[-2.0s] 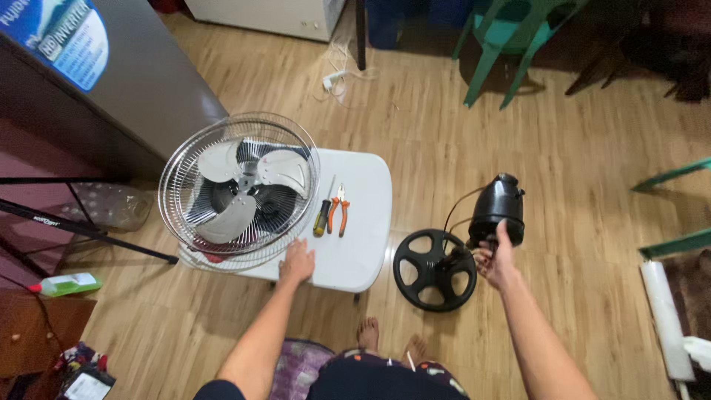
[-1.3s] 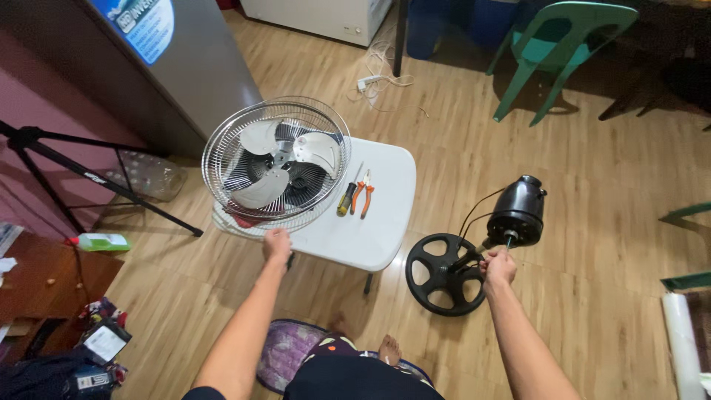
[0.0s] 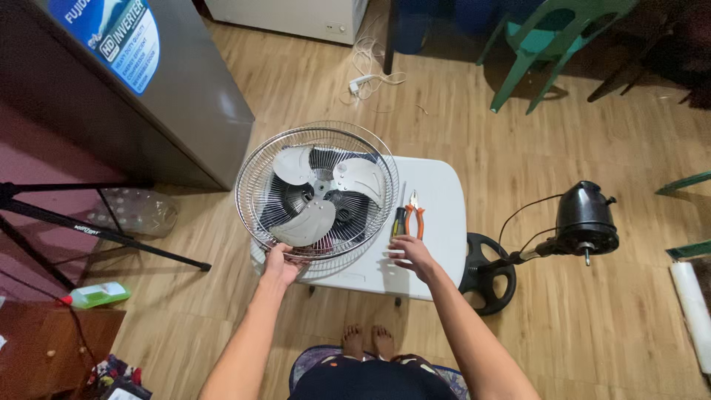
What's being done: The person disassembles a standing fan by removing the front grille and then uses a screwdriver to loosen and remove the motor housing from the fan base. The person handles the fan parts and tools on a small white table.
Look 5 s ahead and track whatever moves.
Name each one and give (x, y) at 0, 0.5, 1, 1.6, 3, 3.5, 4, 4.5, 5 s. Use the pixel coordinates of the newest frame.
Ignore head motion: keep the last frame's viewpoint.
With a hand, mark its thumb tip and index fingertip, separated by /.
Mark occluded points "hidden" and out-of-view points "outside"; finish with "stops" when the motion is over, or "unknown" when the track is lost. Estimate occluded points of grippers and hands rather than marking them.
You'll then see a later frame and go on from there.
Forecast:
wire fan grille with silver blades: (318, 192) (313, 191) (317, 195) (334, 196) (353, 196) (320, 201) (323, 197) (317, 199) (320, 194)
wire fan grille with center cap: (314, 211) (314, 211) (314, 210) (336, 211) (357, 209) (321, 215) (323, 211) (316, 215) (320, 207)
left hand: (289, 245)/(297, 241) (286, 251)/(290, 245) (290, 256)/(292, 247) (304, 261)/(296, 257) (311, 256)/(303, 247) (282, 265)/(278, 253) (284, 257)/(278, 255) (289, 261)/(280, 266) (296, 264)/(280, 253)
right hand: (396, 242)/(392, 240) (427, 240)/(421, 234) (411, 237)/(405, 238) (405, 227)/(402, 222) (415, 241)/(412, 232) (380, 237)/(374, 236) (374, 240)/(372, 256) (376, 236)/(375, 251) (356, 256)/(352, 273)

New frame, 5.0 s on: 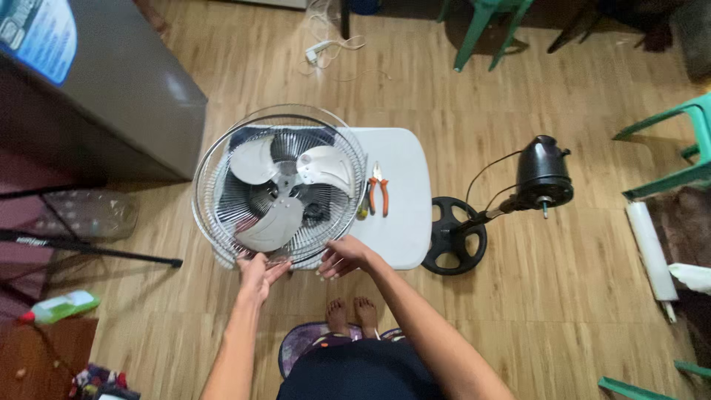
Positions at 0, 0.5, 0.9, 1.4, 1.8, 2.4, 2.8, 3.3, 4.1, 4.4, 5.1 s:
wire fan grille with silver blades: (281, 183) (279, 187) (277, 191) (228, 109) (223, 103) (246, 152) (250, 155) (252, 156) (258, 155) (259, 155) (262, 158)
thin black grille ring: hidden (278, 196) (284, 197) (292, 200) (296, 194) (303, 214) (280, 226) (281, 227) (277, 226) (275, 224) (275, 220)
black-handled screwdriver: hidden hidden hidden (289, 212) (289, 212) hidden hidden hidden hidden (352, 208) (365, 226)
left hand: (265, 259)/(247, 249) (258, 255)/(245, 248) (253, 260)/(238, 248) (208, 205)/(189, 193) (209, 200)/(188, 185) (236, 236)/(217, 225) (244, 232)/(228, 224) (245, 229)/(229, 221) (250, 226)/(235, 219) (254, 225)/(239, 218) (255, 227)/(240, 219)
right hand: (326, 242)/(325, 260) (328, 240)/(328, 256) (323, 262)/(326, 264) (372, 242)/(374, 241) (337, 223)/(341, 220) (296, 243)/(288, 225) (291, 249)/(279, 233) (284, 239)/(284, 216) (321, 216)/(321, 202) (353, 217)/(357, 211) (356, 229)/(353, 237)

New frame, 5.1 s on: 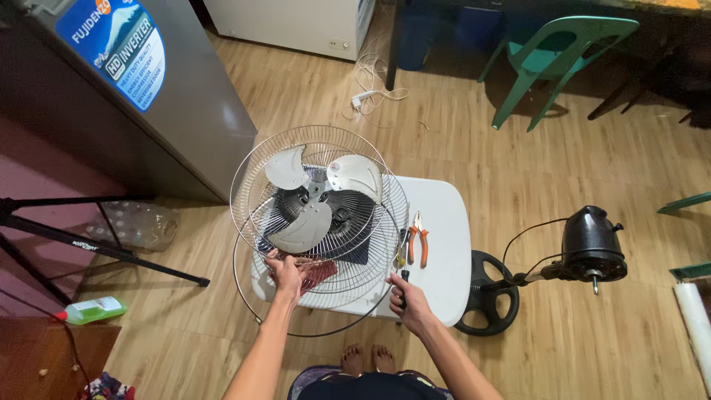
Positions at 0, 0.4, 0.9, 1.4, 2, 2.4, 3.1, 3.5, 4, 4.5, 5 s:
wire fan grille with silver blades: (311, 194) (314, 197) (320, 209) (325, 213) (326, 210) (319, 215) stops
thin black grille ring: (317, 256) (325, 222) (320, 214) (325, 215) (327, 212) (323, 218) (323, 218) (323, 218) hidden hidden hidden
black-handled screwdriver: (404, 273) (411, 235) (410, 230) (418, 241) (386, 254) (385, 257) (447, 280) (525, 291) (574, 309) (603, 302) (634, 307)
left hand: (294, 259)/(281, 249) (293, 269)/(280, 260) (299, 271)/(284, 262) (306, 268)/(277, 267) (294, 268)/(295, 281) (290, 278)/(296, 296) (459, 295)/(459, 290) (526, 304)/(516, 299) (571, 316)/(562, 314) (604, 310)/(592, 304) (637, 313)/(623, 308)
right hand: (394, 274)/(389, 282) (399, 237)/(399, 245) (401, 230)/(401, 229) (409, 242)/(420, 235) (374, 259)/(381, 263) (380, 258)/(379, 271) (465, 282)/(457, 271) (545, 297)/(533, 290) (576, 307)/(564, 302) (636, 308)/(648, 294) (668, 300)/(675, 272)

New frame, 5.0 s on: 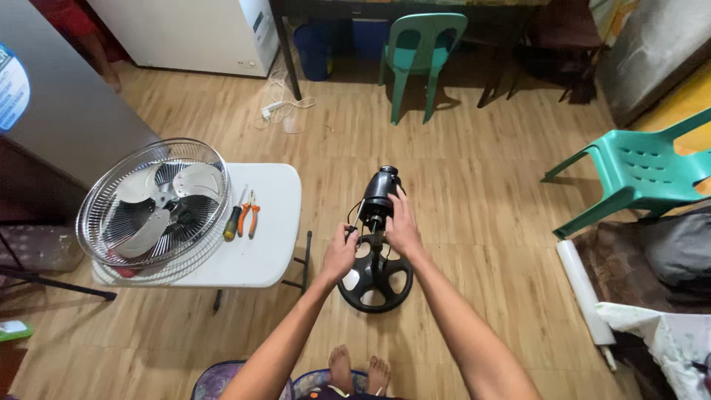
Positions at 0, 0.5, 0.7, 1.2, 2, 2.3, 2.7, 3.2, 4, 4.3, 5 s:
left hand: (355, 232)/(353, 232) (347, 245)/(344, 242) (348, 270)/(349, 276) (355, 236)/(352, 233) (353, 235)/(351, 232) (355, 234)/(353, 230) (362, 233)/(364, 241) (354, 227)/(353, 237) (352, 230)/(352, 246) (353, 224)/(353, 236) (354, 223)/(353, 235)
right hand: (389, 220)/(391, 196) (386, 218)/(380, 195) (387, 214)/(379, 193) (389, 213)/(377, 192) (389, 212)/(378, 191) (388, 212)/(379, 190) stops

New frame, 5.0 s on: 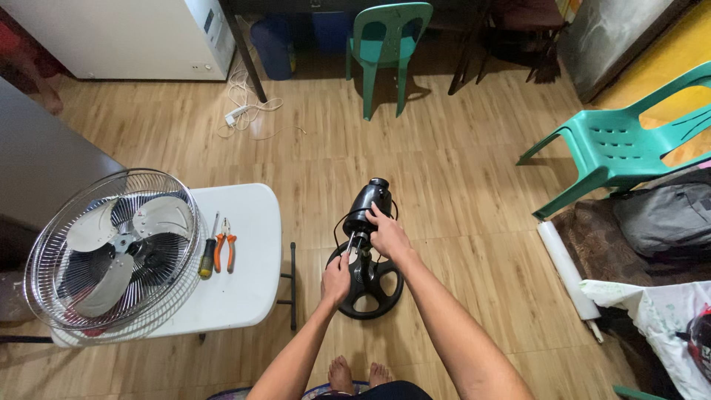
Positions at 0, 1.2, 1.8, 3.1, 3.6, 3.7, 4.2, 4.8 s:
right hand: (378, 234)/(366, 210) (379, 234)/(367, 210) (379, 235)/(367, 210) (376, 236)/(365, 209) (375, 242)/(358, 210) (374, 242)/(358, 209) stops

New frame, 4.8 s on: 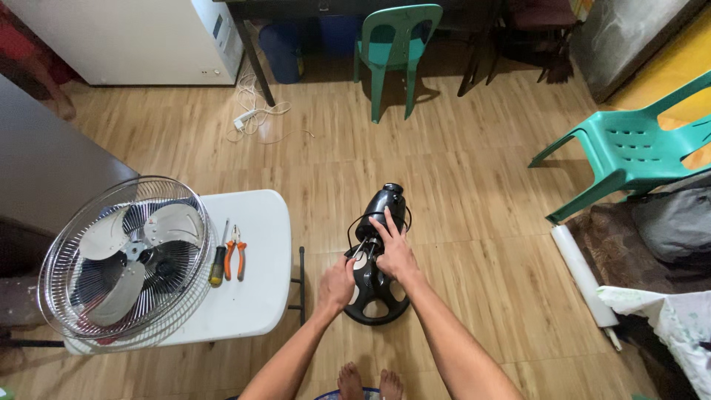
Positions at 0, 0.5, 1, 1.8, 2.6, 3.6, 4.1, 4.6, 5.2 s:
left hand: (351, 260)/(349, 266) (355, 261)/(358, 272) (350, 257)/(365, 271) (349, 265)/(361, 275) (348, 267)/(361, 278) (352, 270)/(346, 270) stops
right hand: (385, 256)/(371, 217) (384, 257)/(369, 217) (384, 257)/(369, 218) (384, 257)/(368, 219) (385, 260)/(369, 221) (395, 260)/(398, 263) (367, 241)/(367, 247) (366, 236)/(366, 241) (368, 236)/(368, 239)

